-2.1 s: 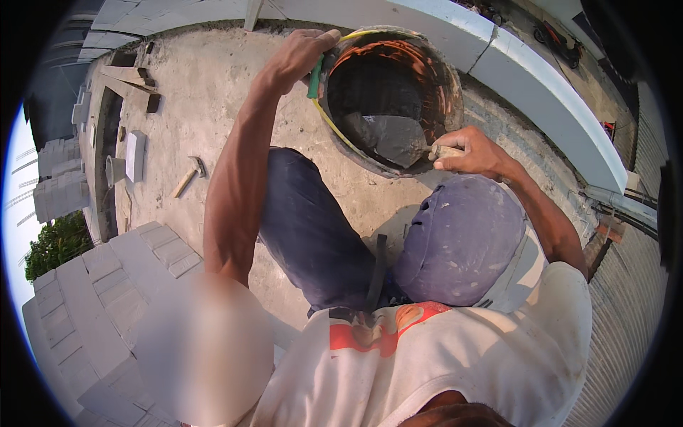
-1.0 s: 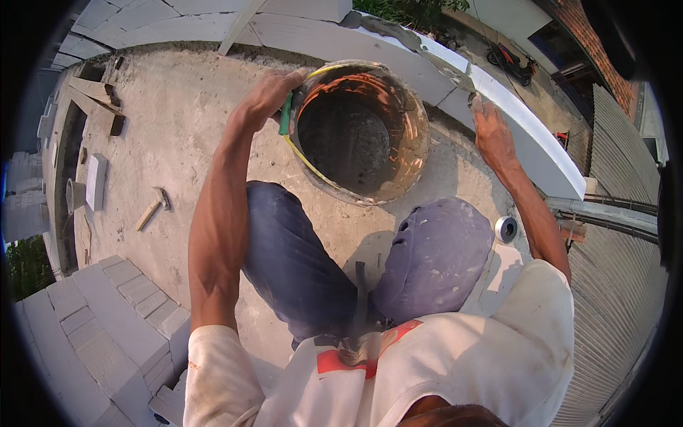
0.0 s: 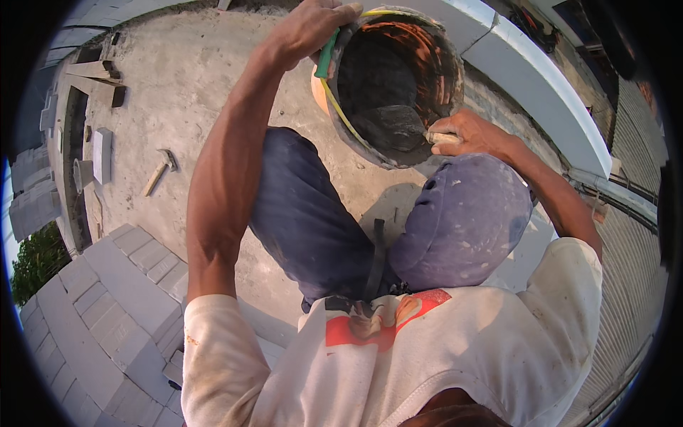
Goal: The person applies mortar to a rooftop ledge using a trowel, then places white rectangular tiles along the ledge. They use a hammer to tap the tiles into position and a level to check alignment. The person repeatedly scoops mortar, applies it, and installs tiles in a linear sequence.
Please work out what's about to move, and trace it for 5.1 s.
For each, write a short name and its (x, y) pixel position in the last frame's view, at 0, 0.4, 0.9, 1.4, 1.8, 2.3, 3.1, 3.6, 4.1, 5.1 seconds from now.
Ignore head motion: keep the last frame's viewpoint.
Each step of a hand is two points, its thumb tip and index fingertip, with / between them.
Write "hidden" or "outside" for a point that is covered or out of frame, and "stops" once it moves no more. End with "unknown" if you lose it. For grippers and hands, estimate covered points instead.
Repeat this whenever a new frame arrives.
orange mortar bucket: (390, 88) (383, 76) (383, 75) (386, 78) (401, 91) (397, 91) (393, 81) (397, 80) (399, 79) (404, 84)
wooden-handled trowel: (408, 129) (433, 73) (502, 20) (527, 96) (430, 89) (414, 136) (449, 96) (540, 58) (567, 117) (406, 115)
left hand: (354, 7)/(349, 25) (322, 5)/(322, 29) (322, 7)/(321, 29) (336, 3)/(335, 27) (386, 10)/(370, 28) (374, 13)/(368, 23) (347, 5)/(340, 29) (344, 4)/(338, 29) (346, 3)/(345, 25) (363, 7)/(351, 29)
right hand: (440, 153)/(435, 139) (476, 109)/(466, 104) (540, 67)/(533, 38) (527, 139)/(533, 122) (454, 112)/(453, 103) (444, 159)/(445, 145) (478, 128)/(491, 134) (564, 104)/(565, 80) (562, 164)/(573, 142) (428, 145)/(431, 139)

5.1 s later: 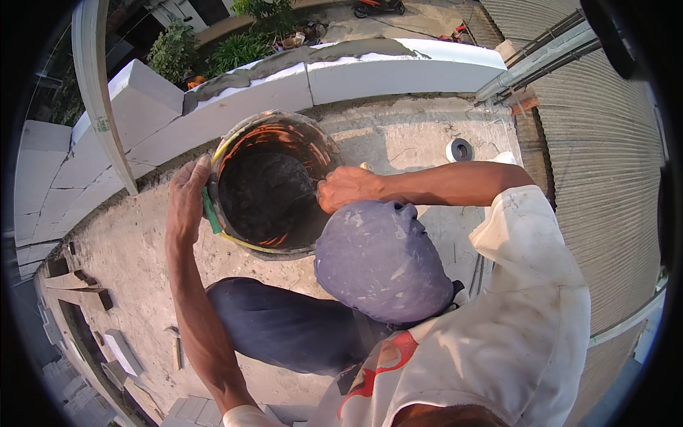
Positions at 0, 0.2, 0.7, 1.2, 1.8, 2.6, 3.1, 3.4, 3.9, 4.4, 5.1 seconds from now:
orange mortar bucket: (275, 185) (279, 181) (271, 183) (272, 183) (271, 188) (270, 192) (218, 231) (209, 264) (210, 257) (210, 265) (215, 261)
wooden-handled trowel: (304, 196) (313, 208) (327, 174) (436, 53) (413, 116) (303, 212) (234, 167) (207, 125) (173, 109) (156, 121) (185, 226)
left hand: (204, 156)/(212, 176) (207, 153)/(216, 172) (199, 158)/(211, 174) (196, 157)/(209, 173) (200, 156)/(211, 174) (202, 166)/(214, 184) (161, 255)/(176, 263) (171, 300)/(183, 305) (174, 295)/(184, 299) (175, 301)/(183, 303) (153, 294)/(160, 299)
right hand: (338, 204)/(337, 197) (346, 202)/(344, 198) (370, 178)/(379, 173) (464, 79)/(456, 61) (436, 155)/(436, 139) (334, 213)/(329, 202) (265, 188)/(280, 183) (209, 157)/(217, 161) (161, 157)/(175, 145) (158, 179)/(170, 150) (223, 239)/(221, 224)

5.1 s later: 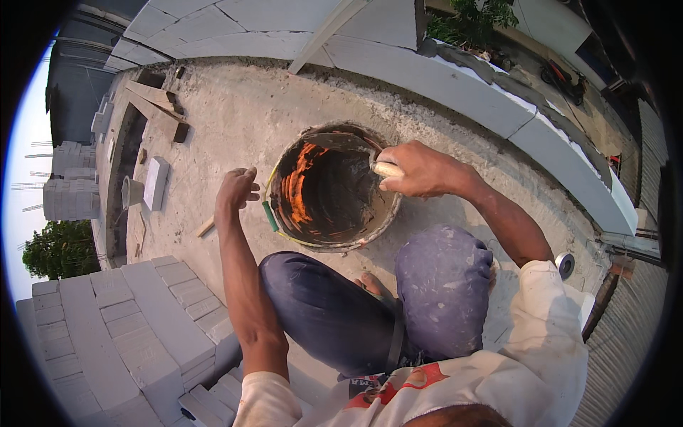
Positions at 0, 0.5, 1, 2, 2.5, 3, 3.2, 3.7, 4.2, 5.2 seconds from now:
wooden-handled trowel: (357, 149) (368, 198) stops
left hand: (246, 173)/(246, 182) (311, 268)/(290, 267) outside unknown
right hand: (377, 187)/(379, 172) (465, 248)/(459, 222) (495, 385)/(498, 332) unknown

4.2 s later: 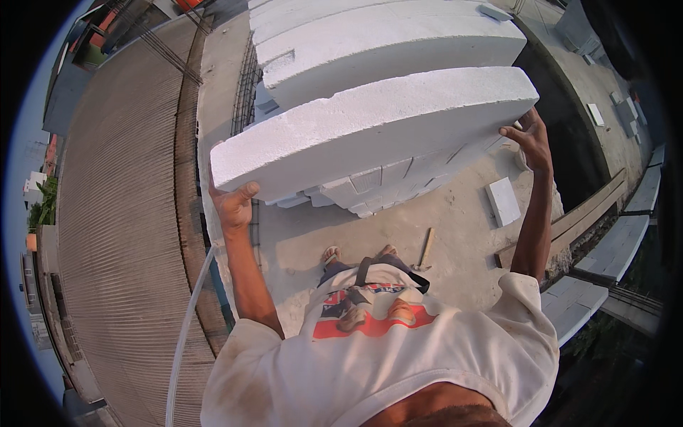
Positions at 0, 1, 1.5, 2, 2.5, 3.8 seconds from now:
white rectangular concrete block: (374, 128) (347, 255) (324, 360) (285, 374) (291, 390) (336, 402)
left hand: (258, 186)/(226, 148) (257, 243)/(268, 168) (344, 301)/(373, 295) (325, 321)/(339, 310) (309, 336)/(322, 323) (314, 355)/(333, 361)
right hand: (497, 131)/(517, 94) (384, 321)/(406, 287) (302, 370)/(327, 378) (262, 367)/(274, 381) (272, 382)/(277, 393) (323, 406)/(339, 417)

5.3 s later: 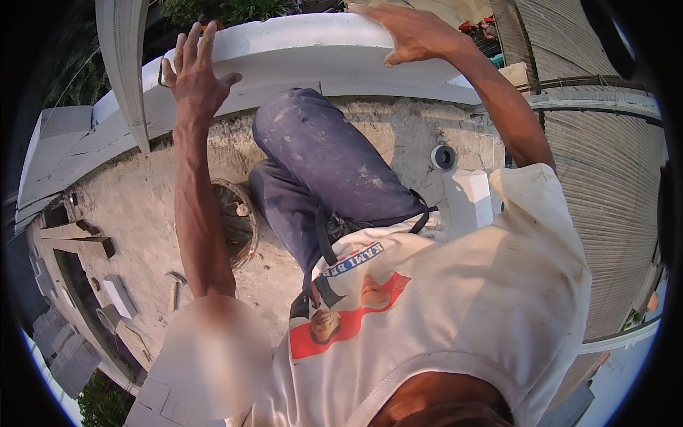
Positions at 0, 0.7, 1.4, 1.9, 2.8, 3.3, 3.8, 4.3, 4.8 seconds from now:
white rectangular concrete block: (304, 53) (313, 51) (313, 49) (319, 48) (321, 42) (301, 33) (309, 39) stops
left hand: (226, 74)/(209, 29) (223, 76)/(219, 30) (224, 76)/(219, 30) (173, 62)/(170, 48) (202, 58)/(176, 48) (214, 85)/(183, 72) (200, 279)/(207, 279) (208, 278)/(187, 293) (212, 273)/(181, 275)
right hand: (385, 61)/(357, 14) (437, 59)/(406, 13) (434, 58)/(403, 10) (440, 61)/(414, 6) (438, 60)/(411, 9) (410, 53)/outside (350, 96)/(336, 79) (345, 142)/(364, 119) (304, 141)/(325, 118)

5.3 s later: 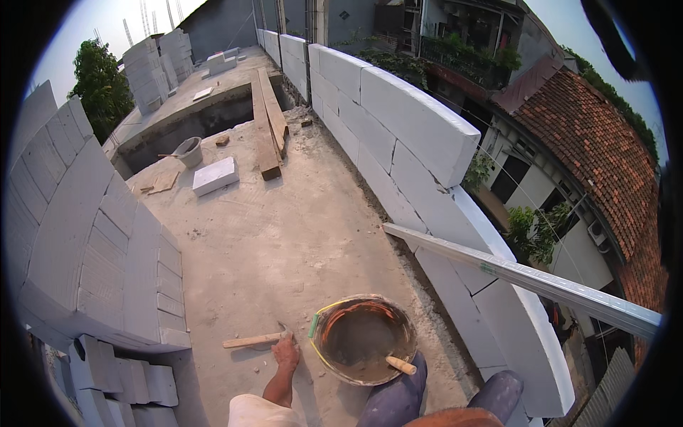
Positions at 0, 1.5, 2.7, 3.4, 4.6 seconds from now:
wooden-handled claw hammer: (258, 339) outside outside outside (575, 381)
left hand: (298, 348)/(290, 336) (542, 371)/(567, 356) (534, 358)/(560, 349) (523, 335)/(543, 309) (523, 328)/(543, 313)
right hand: (464, 373)/(477, 369) outside outside outside (557, 393)/(571, 375)

